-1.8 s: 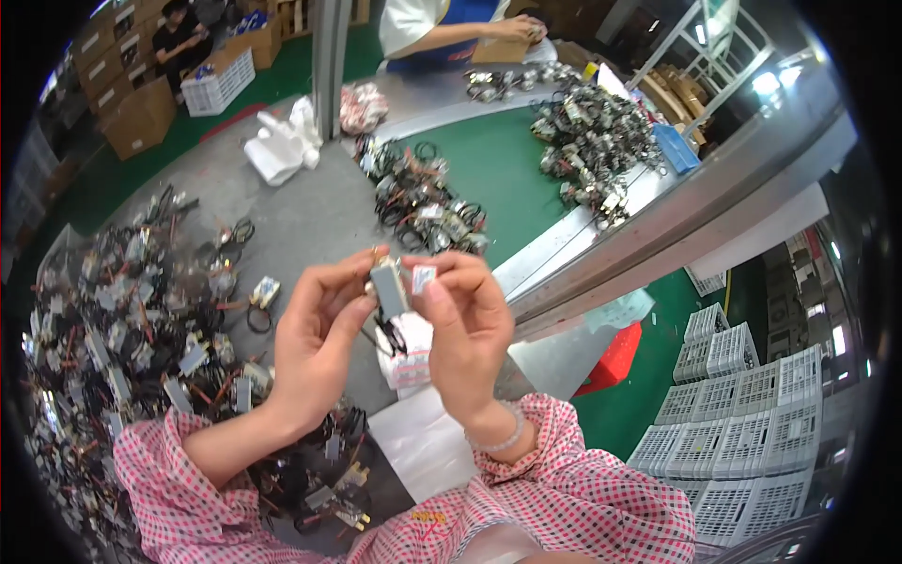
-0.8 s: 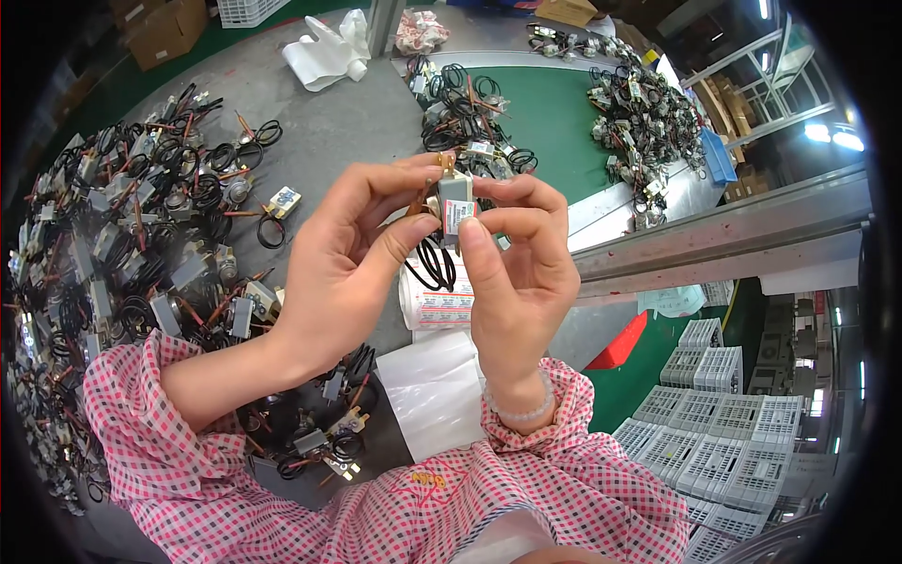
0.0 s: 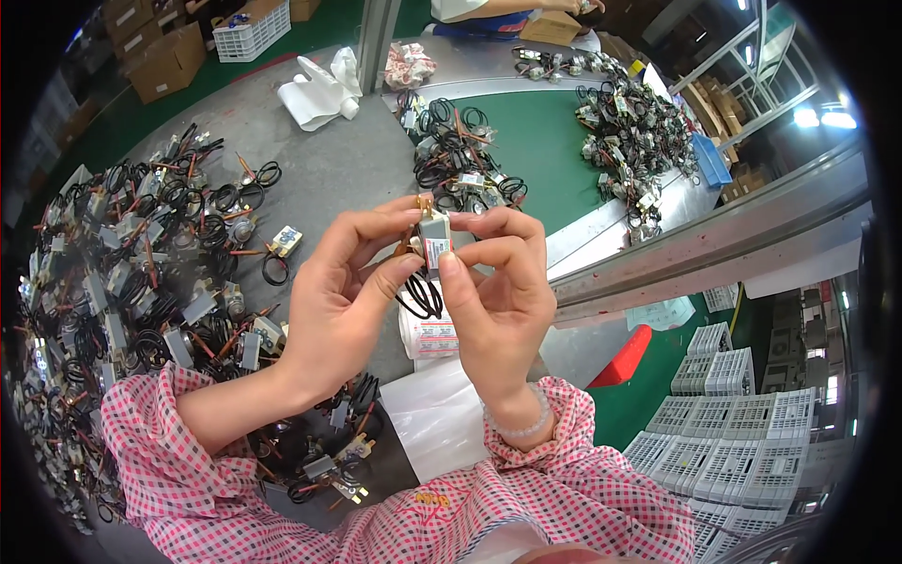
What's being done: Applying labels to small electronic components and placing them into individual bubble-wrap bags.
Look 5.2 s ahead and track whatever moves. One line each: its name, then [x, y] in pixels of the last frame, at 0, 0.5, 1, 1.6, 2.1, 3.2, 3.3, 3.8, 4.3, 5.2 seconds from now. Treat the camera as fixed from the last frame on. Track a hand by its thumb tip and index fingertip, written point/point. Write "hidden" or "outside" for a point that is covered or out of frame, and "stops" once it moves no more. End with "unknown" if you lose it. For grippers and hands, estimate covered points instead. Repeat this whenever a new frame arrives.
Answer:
grey metal component with black cable: [433, 245] [433, 246] [435, 240] [430, 240] [428, 245] [399, 229] [408, 229] [462, 284] hidden hidden
small red-edged label: [438, 252] [438, 253] [440, 248] [436, 249] [432, 251] [407, 225] [416, 227] hidden hidden hidden
right hand: [444, 259]/[455, 256] [446, 260]/[455, 260] [446, 258]/[455, 253] [442, 257]/[452, 257] [441, 253]/[452, 254] [411, 286]/[433, 224] [418, 283]/[449, 211] [458, 308]/[483, 267] [604, 289]/[626, 277] [677, 247]/[679, 234]

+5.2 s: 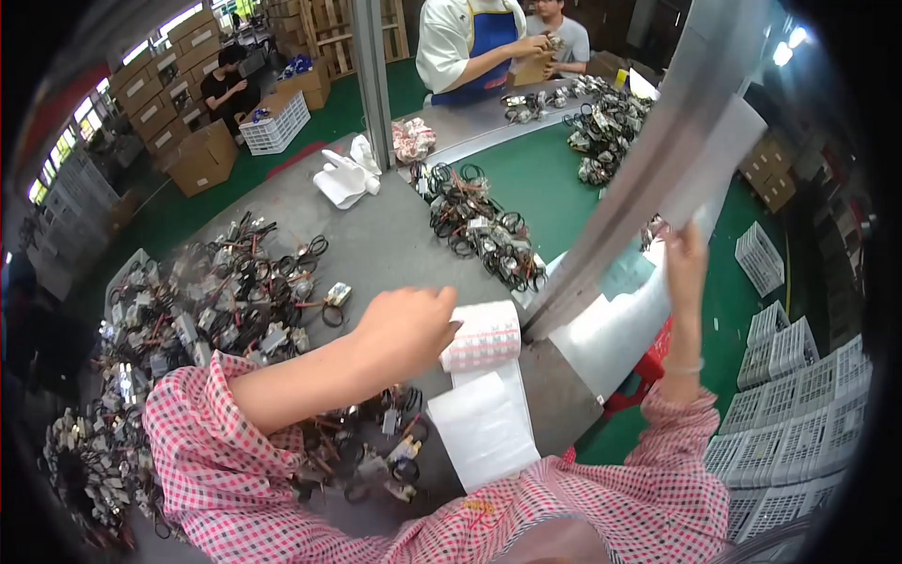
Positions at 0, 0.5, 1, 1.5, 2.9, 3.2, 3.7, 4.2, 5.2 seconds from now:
roll of red and white labels: [482, 336] [482, 336] [482, 336] [482, 336] [462, 335] [467, 344] [463, 342] [449, 315] [468, 327]
left hand: [459, 332]/[439, 315] [716, 487]/[730, 467] [603, 502]/[606, 490] [442, 459]/[466, 425] [448, 316]/[451, 295] [447, 318]/[453, 303] [443, 316]/[441, 317] [429, 298]/[430, 288] [441, 307]/[437, 303]

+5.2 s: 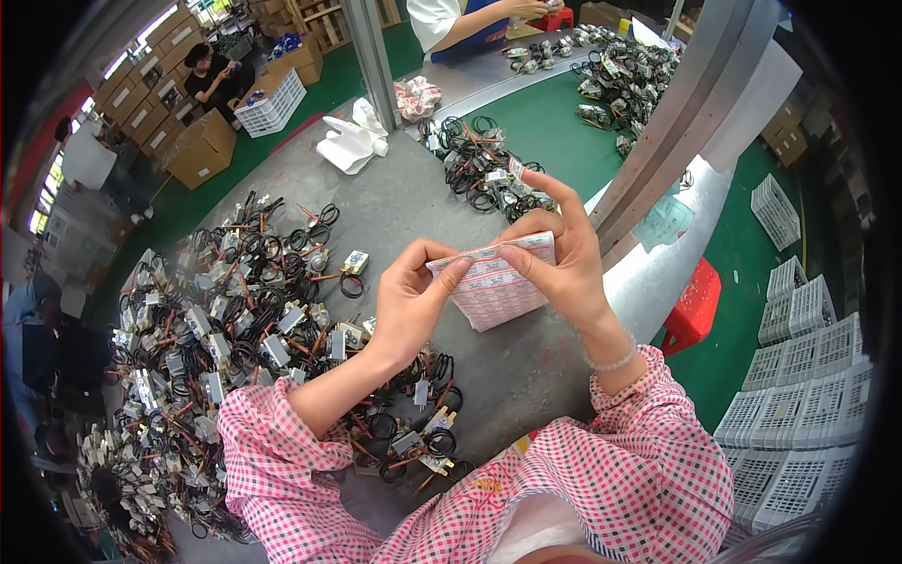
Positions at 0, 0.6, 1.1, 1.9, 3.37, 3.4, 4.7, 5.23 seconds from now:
small red-edged label: [516, 168] [527, 170] [562, 181] [508, 200] [463, 169] [463, 167] [499, 241] [505, 245]
left hand: [466, 263]/[461, 260] [468, 263]/[466, 256] [466, 259]/[474, 261] [477, 272]/[474, 277] [480, 270]/[479, 272] [479, 268]/[479, 271] [364, 274]/[353, 248] [364, 276]/[357, 258]
right hand: [506, 251]/[528, 173] [527, 239]/[539, 175] [544, 239]/[571, 187] [547, 255]/[525, 192] [515, 261]/[471, 169] [515, 262]/[473, 168] [523, 306]/[511, 238] [536, 298]/[513, 249]

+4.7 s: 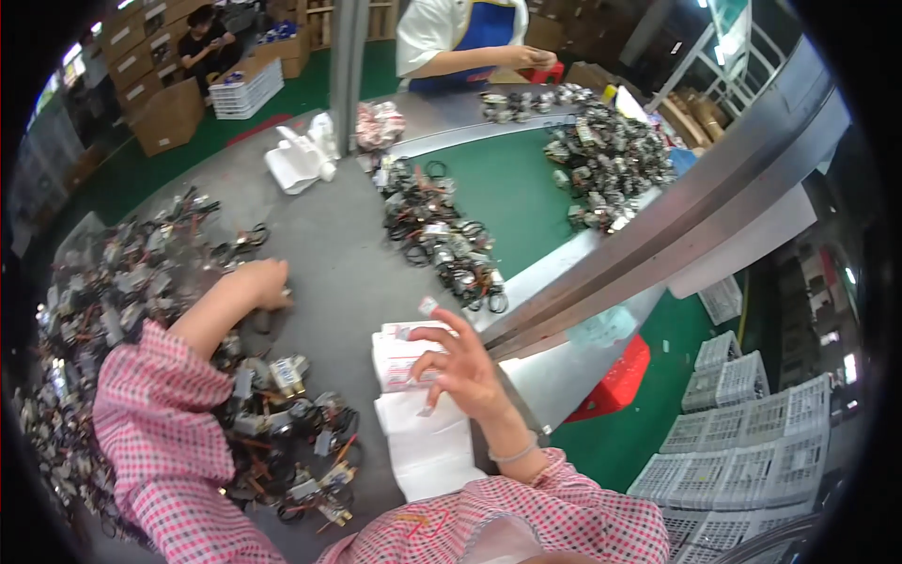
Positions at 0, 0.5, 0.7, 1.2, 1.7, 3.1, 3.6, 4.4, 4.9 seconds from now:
grey metal component with black cable: [280, 296] [287, 306] [289, 310] [302, 278] [312, 251] [331, 288] [380, 302] [365, 324] hidden
small red-edged label: [427, 306] [433, 310] [428, 310] [434, 311] [436, 309] [438, 311] [561, 241] [539, 201] [552, 196]
small red-edged label: hidden hidden hidden hidden hidden hidden [525, 253] [493, 220] [499, 213]
small red-edged label: hidden hidden hidden hidden hidden hidden [490, 311] [413, 297] [412, 299]
small red-edged label: [426, 410] [442, 409] [438, 410] [444, 409] [446, 408] [448, 409] [472, 355] [372, 340] [374, 346]
left hand: [286, 303]/[280, 273] [286, 306]/[283, 284] [294, 293]/[291, 270] [292, 286]/[301, 264] [316, 262]/[317, 231] [331, 288]/[350, 268] [390, 335]/[395, 239] [349, 367]/[353, 225] unknown
right hand: [441, 379]/[441, 304] [455, 371]/[441, 313] [452, 371]/[436, 312] [456, 372]/[439, 315] [461, 367]/[444, 310] [461, 372]/[445, 312] [485, 358]/[562, 248] [395, 342]/[544, 212] [399, 344]/[554, 210]

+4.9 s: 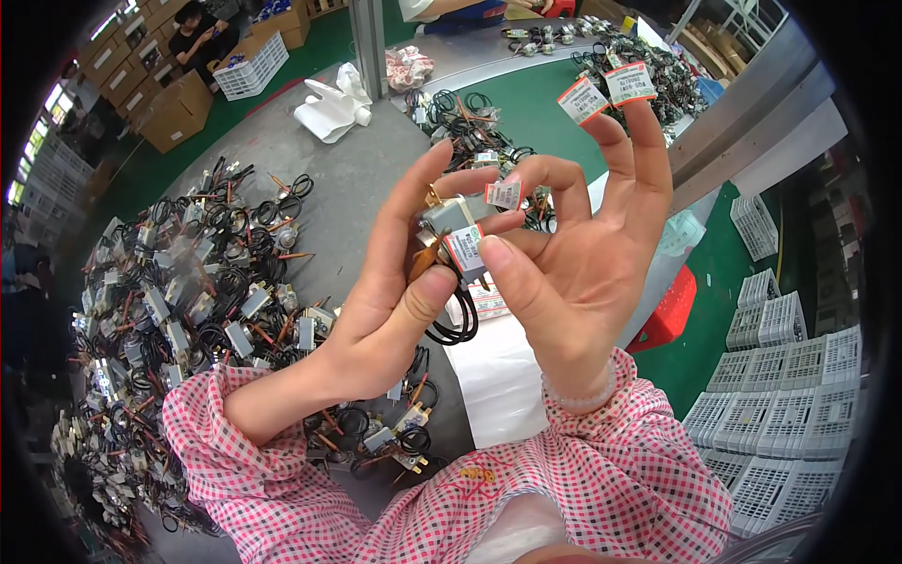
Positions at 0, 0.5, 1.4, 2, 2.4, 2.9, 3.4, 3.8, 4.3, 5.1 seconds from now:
grey metal component with black cable: hidden hidden hidden [452, 237] [453, 242] [520, 172] hidden hidden hidden hidden
small red-edged label: [630, 83] [627, 84] [629, 95] [644, 173] [629, 106] hidden [800, 183] [537, 239] [541, 238] [547, 236]
small red-edged label: [582, 100] [583, 102] [589, 108] [618, 159] [598, 109] [848, 219] [772, 176] [518, 246] [510, 247] [521, 245]
small red-edged label: [503, 193] [503, 197] [499, 201] [509, 200] [549, 114] [778, 402] [697, 262] hidden hidden hidden
right hand: [494, 242]/[628, 101] [494, 247]/[631, 101] [494, 248]/[638, 111] [494, 241]/[643, 172] [491, 206]/[632, 125] unknown

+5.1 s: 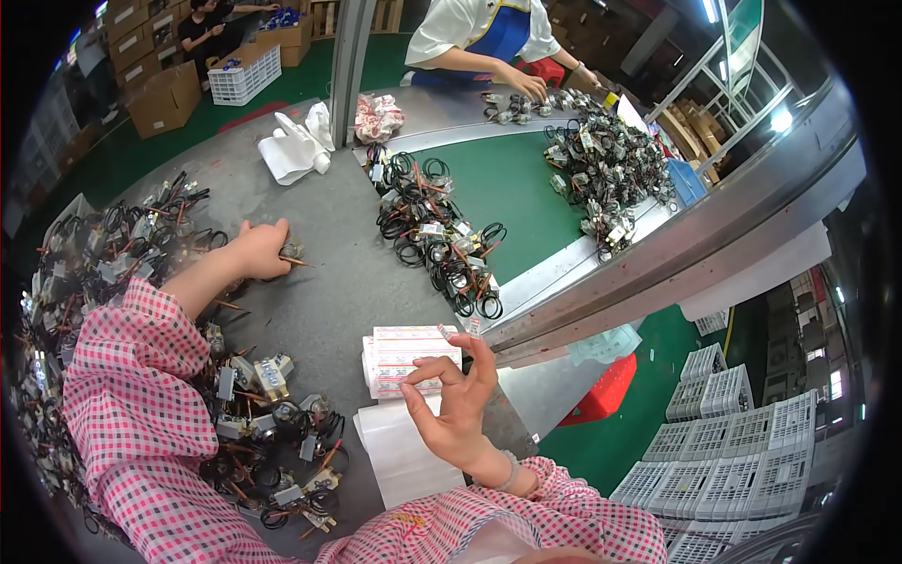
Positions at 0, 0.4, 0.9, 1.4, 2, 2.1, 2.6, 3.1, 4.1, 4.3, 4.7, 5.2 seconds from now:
grey metal component with black cable: [289, 254] [297, 227] [310, 235] [368, 289] [390, 297] [391, 299] [398, 297] [402, 300] [400, 299] [398, 298] [397, 299] [382, 278]
small red-edged label: [474, 326] [476, 324] [477, 319] [558, 245] [520, 204] [512, 208] [521, 202] [524, 206] [517, 205] [517, 203] [512, 205] [515, 247]
small red-edged label: [445, 331] [448, 329] [448, 323] [511, 250] [476, 223] [471, 227] [480, 223] [484, 227] [483, 225] [485, 224] [483, 225] hidden
small red-edged label: hidden hidden hidden [411, 340] [397, 316] [395, 319] [402, 313] [406, 319] [401, 316] [400, 313] [399, 313] hidden
left hand: [285, 265]/[276, 240] [293, 243]/[296, 217] [326, 210]/[334, 208] [336, 273]/[374, 236] [356, 294]/[381, 249] [363, 296]/[387, 249] [371, 299]/[391, 248] [372, 293]/[394, 247] [375, 300]/[396, 254] [373, 298]/[395, 251] [373, 296]/[395, 253] [357, 269]/[381, 244]
right hand: [406, 389]/[473, 334] [407, 389]/[472, 334] [407, 387]/[474, 328] [423, 341]/[561, 255] [406, 314]/[530, 215] [403, 318]/[523, 218] [411, 314]/[529, 215] [417, 318]/[534, 221] [411, 314]/[525, 217] [411, 315]/[524, 218] [411, 309]/[520, 218] [414, 312]/[502, 262]

